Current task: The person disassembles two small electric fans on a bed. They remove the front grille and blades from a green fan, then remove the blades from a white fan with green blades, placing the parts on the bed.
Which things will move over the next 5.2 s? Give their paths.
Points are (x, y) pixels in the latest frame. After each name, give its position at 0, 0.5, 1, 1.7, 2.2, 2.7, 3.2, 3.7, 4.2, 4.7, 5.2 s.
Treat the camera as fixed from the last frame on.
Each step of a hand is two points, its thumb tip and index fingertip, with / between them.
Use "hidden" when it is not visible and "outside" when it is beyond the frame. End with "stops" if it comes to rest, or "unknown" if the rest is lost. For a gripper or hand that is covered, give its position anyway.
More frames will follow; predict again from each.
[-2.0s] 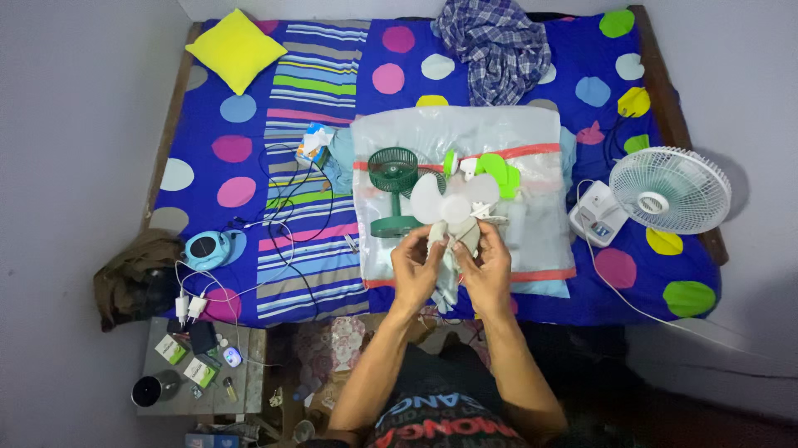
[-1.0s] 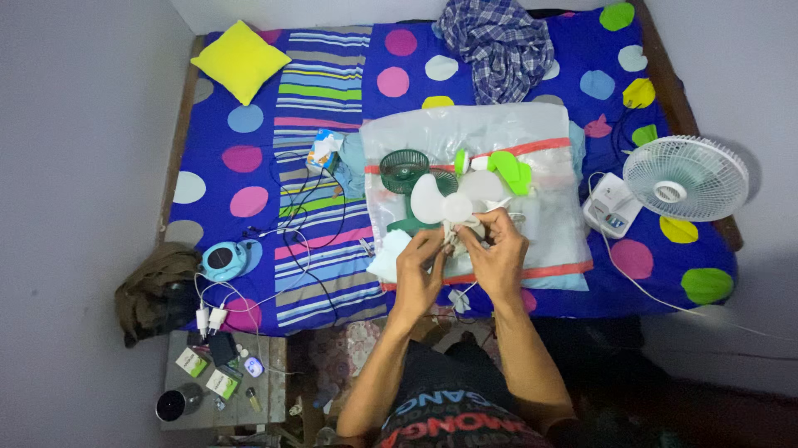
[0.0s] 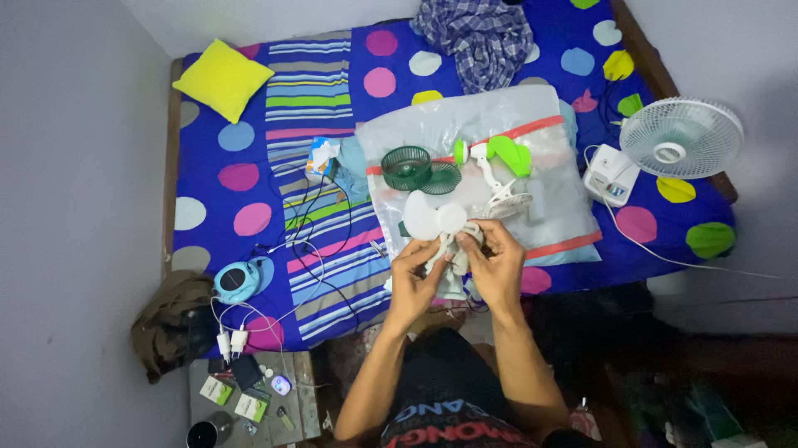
white three-blade fan propeller: (450, 218) (466, 207) (502, 198) (530, 180) (509, 186) (508, 181) (495, 182) (483, 191) (502, 192) (491, 197) (492, 189)
pale wiping cloth: (454, 259) (467, 254) (498, 244) (539, 226) (523, 227) (522, 221) (520, 210) (506, 212) (518, 231) (523, 222) (514, 221)
left hand: (449, 256)/(449, 236) (461, 258)/(458, 234) (495, 244)/(495, 224) (523, 225)/(526, 206) (512, 216)/(510, 210) (516, 223)/(513, 217) (507, 218)/(507, 209) (494, 218)/(485, 201) (500, 223)/(504, 218) (516, 232)/(512, 214) (493, 220)/(488, 211)
right hand: (462, 236)/(467, 228) (471, 240)/(486, 207) (508, 219)/(515, 215) (545, 205)/(566, 169) (535, 215)/(539, 179) (538, 189)/(544, 187) (513, 207)/(530, 188) (512, 214)/(517, 201) (530, 191)/(533, 203) (508, 208)/(519, 198) (528, 208)/(526, 201)

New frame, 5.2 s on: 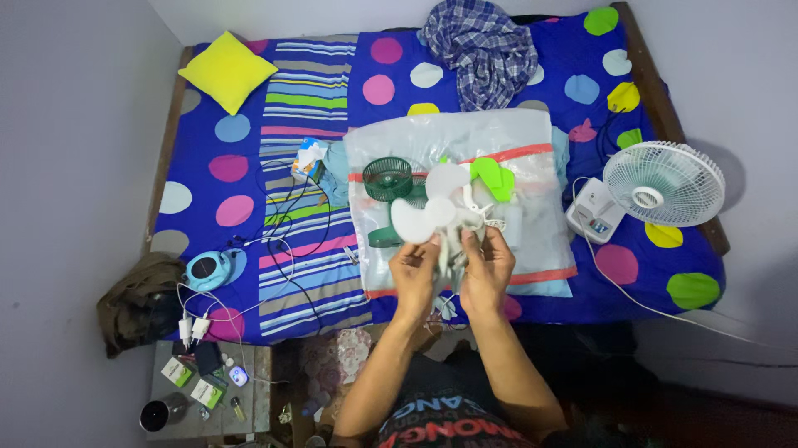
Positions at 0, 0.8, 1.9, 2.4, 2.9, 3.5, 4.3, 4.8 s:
white three-blade fan propeller: (439, 212) (437, 220) (447, 227) (451, 225) (458, 216) (449, 211) (453, 225) (455, 229)
pale wiping cloth: (456, 246) (448, 260) (462, 244) (462, 266) (482, 233) (485, 212) (466, 261) (462, 285)
right hand: (468, 236)/(469, 229) (471, 230)/(472, 235) (469, 230)/(470, 210) (476, 229)/(477, 215) (476, 222)/(483, 209) (478, 238)/(475, 211) (477, 227)/(478, 227) (480, 234)/(466, 241)

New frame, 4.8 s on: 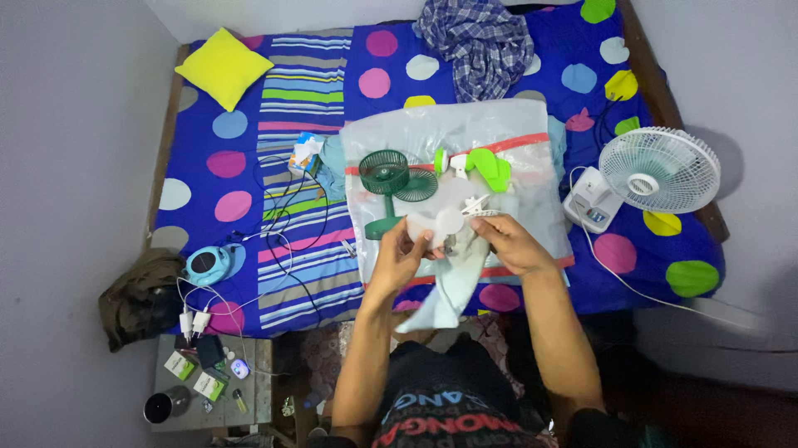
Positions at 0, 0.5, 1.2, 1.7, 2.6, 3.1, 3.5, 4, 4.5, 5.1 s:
white three-blade fan propeller: (449, 220) (452, 209) (458, 219) (453, 211) (442, 213) (449, 208) (447, 228) (432, 223) (430, 216) (435, 221)
pale wiping cloth: (456, 276) (481, 215) (479, 234) (473, 244) (467, 240) (480, 210) (486, 234) (467, 237) (457, 224) (452, 253)
left hand: (430, 232)/(432, 223) (437, 228)/(443, 218) (443, 237)/(448, 232) (439, 232)/(445, 224) (428, 233)/(433, 226) (447, 235)/(452, 224) (425, 239)/(430, 236) (434, 240)/(423, 209) (433, 230)/(429, 212) (433, 236)/(429, 225)
right hand: (474, 224)/(460, 232) (482, 211)/(484, 206) (478, 206)/(481, 202) (471, 211)/(474, 188) (475, 214)/(472, 206) (485, 212)/(477, 216) (538, 204)/(518, 186) (457, 218)/(468, 208) (488, 218)/(474, 189) (450, 235)/(450, 213)

